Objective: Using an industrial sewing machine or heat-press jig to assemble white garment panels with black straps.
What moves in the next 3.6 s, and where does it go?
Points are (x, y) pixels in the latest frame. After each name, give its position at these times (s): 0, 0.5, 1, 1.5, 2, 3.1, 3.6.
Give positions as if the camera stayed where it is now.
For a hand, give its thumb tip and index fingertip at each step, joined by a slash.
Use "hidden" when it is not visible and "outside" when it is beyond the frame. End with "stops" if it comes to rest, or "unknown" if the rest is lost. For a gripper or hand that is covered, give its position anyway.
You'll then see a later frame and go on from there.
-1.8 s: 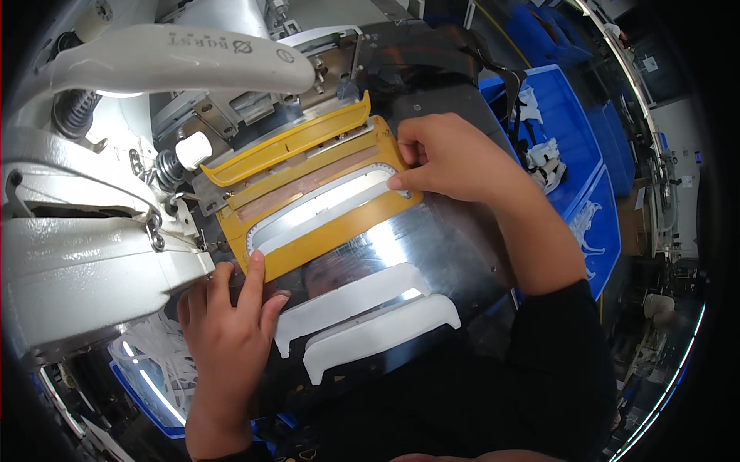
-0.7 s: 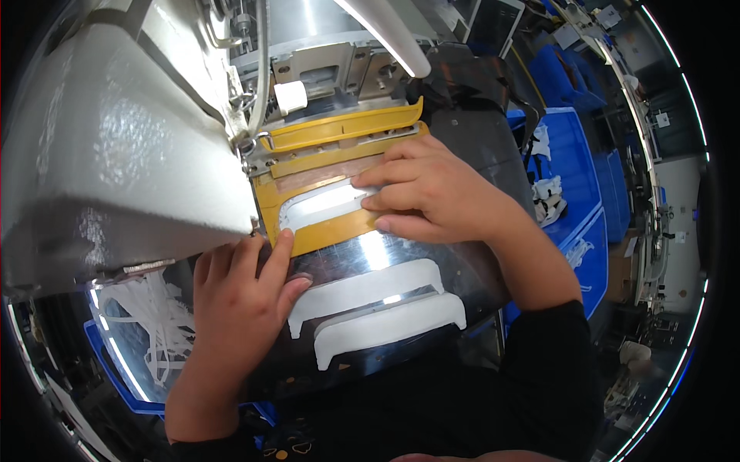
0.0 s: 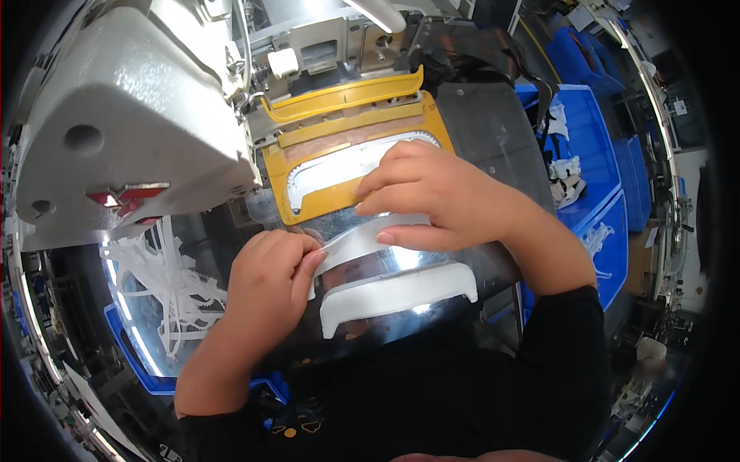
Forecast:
white curved fabric panel: (361, 238) (361, 246) (584, 127) (337, 176) (339, 173) (365, 163) (357, 167)
left hand: (321, 256)/(311, 251) (352, 264)/(320, 270) (338, 261)/(316, 254) (349, 276)/(329, 235) (329, 257)/(302, 206) (302, 247)/(291, 209) (288, 246)/(285, 214)
right hand: (383, 240)/(371, 212) (386, 258)/(380, 242) (595, 89)/(581, 74) (325, 175)/(333, 161) (326, 173)/(340, 158) (417, 147)/(445, 147) (444, 170)/(445, 161)

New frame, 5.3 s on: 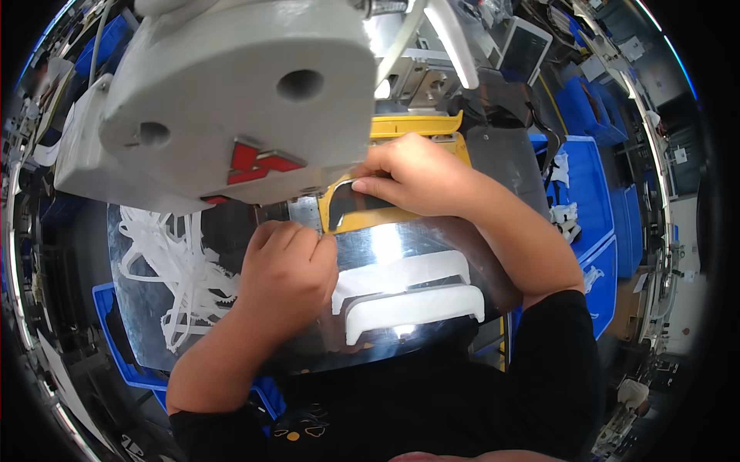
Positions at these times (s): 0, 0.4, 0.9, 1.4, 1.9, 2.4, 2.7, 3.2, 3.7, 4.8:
yellow hinged sewing jig: (391, 176) (391, 176) (391, 176) (391, 176) (391, 176) (391, 176) (391, 176) (391, 176) (389, 176) (336, 193)
dark plaid fabric panel: (364, 201) (362, 201) (358, 200) (362, 200) (386, 188) (386, 191) (383, 192) (383, 191) (397, 188) hidden
left hand: (324, 257)/(325, 241) (334, 260)/(338, 224) (336, 260)/(335, 222) (332, 260)/(331, 227) (322, 253)/(326, 223) (316, 260)/(318, 228) (307, 262)/(309, 232) (309, 266)/(310, 231) (325, 265)/(333, 240) (336, 270)/(333, 225)
right hand: (358, 193)/(359, 185) (354, 193)/(369, 184) (355, 188)/(370, 179) (354, 192)/(372, 181) (413, 179)/(433, 171) (428, 181)/(455, 182) (452, 197)/(471, 190) (477, 217)/(468, 211) (470, 167)/(462, 160) (452, 174)/(472, 179)

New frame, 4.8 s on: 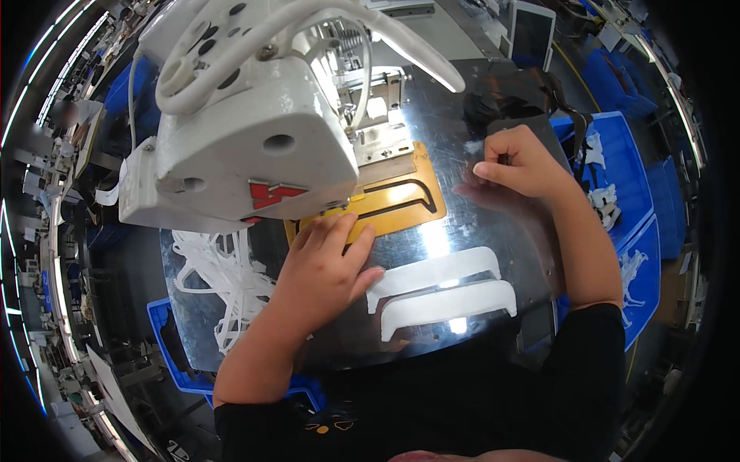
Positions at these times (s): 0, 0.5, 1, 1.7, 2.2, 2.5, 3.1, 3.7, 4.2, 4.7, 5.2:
yellow hinged sewing jig: (370, 201) (372, 207) (394, 200) (401, 174) (403, 162) (402, 163) (395, 178) (364, 189) (341, 195) (327, 202) (326, 186)
left hand: (373, 272)/(367, 231) (376, 281)/(364, 230) (387, 292)/(377, 239) (390, 292)/(376, 238) (383, 283)/(364, 230) (377, 273)/(347, 220) (375, 267)/(338, 220) (369, 268)/(329, 215) (365, 281)/(326, 214) (365, 283)/(325, 214) (359, 274)/(321, 209)
right hand: (476, 171)/(497, 174) (460, 221)/(462, 207) (455, 240)/(439, 216) (464, 212)/(465, 189) (465, 203)/(458, 174) (464, 202)/(458, 175) (458, 207)/(454, 190) (452, 222)/(429, 199) (452, 226)/(425, 201) stops

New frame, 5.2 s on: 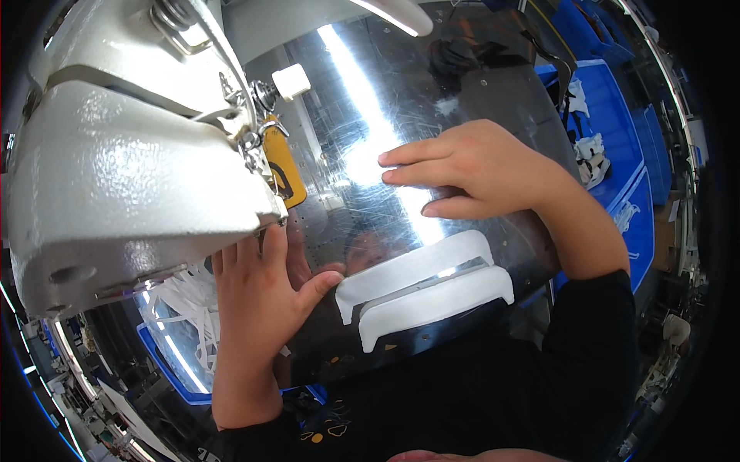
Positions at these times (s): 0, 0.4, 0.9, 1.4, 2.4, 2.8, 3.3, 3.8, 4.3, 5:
yellow hinged sewing jig: (280, 173) (280, 175) (283, 184) (283, 217) (303, 207) (315, 209) (377, 174) (380, 166) (380, 159) (380, 159)
left hand: (331, 273)/(274, 207) (330, 275)/(274, 205) (338, 282)/(278, 216) (354, 300)/(300, 239) (368, 293)/(337, 230) (364, 285)/(350, 247) (349, 429)/(332, 412) (354, 421)/(350, 409) (358, 387)/(355, 391) (335, 269)/(333, 271)
right hand: (434, 207)/(399, 179) (434, 206)/(399, 178) (434, 204)/(400, 179) (435, 206)/(398, 178) (432, 195)/(417, 177) (415, 184)/(412, 167) (420, 160)/(423, 149) (426, 94)/(397, 82) (449, 170)/(439, 144) (455, 156)/(437, 111)

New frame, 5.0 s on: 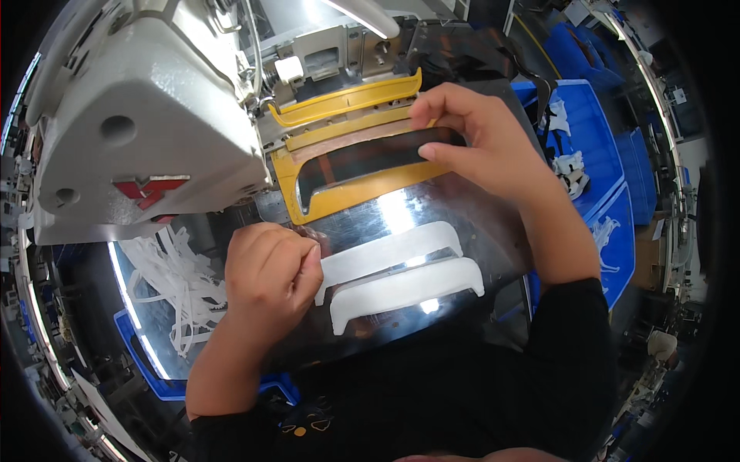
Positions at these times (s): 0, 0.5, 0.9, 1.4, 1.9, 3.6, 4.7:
dark plaid fabric panel: (372, 155) (390, 242) (182, 268) hidden hidden hidden hidden
white notched fabric strip: hidden hidden hidden hidden (171, 305) (360, 201) (367, 173)
left hand: (311, 252)/(309, 252) (324, 262)/(314, 211) (155, 338)/(159, 327) (176, 359)/(157, 352) (152, 351)/(152, 346) (291, 229)/(276, 196) (313, 254)/(293, 212)
right hand: (427, 154)/(412, 113) (454, 213)/(448, 206) (440, 215)/(431, 197) (426, 216)/(417, 199) (420, 227)/(410, 207) (417, 175)/(415, 172) (422, 154)/(449, 151)

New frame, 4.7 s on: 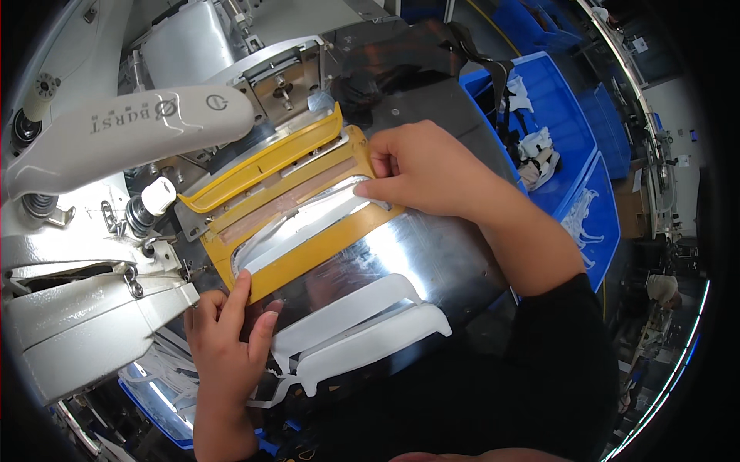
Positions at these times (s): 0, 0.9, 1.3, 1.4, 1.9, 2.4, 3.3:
white notched fabric strip: (306, 226) (306, 240) (292, 249) (292, 248) (288, 238) (296, 227) (300, 226)
left hand: (273, 317)/(244, 279) (268, 316)/(245, 284) (272, 319)/(248, 285) (271, 318)/(248, 284) (281, 325)/(261, 292) (313, 286)/(272, 233) (316, 279)/(282, 227)
right hand: (364, 192)/(396, 181) (387, 218)/(392, 197) (345, 263)/(324, 240) (344, 259)/(327, 239) (336, 227)/(319, 226) (329, 214)/(310, 206) (331, 224)/(316, 212)

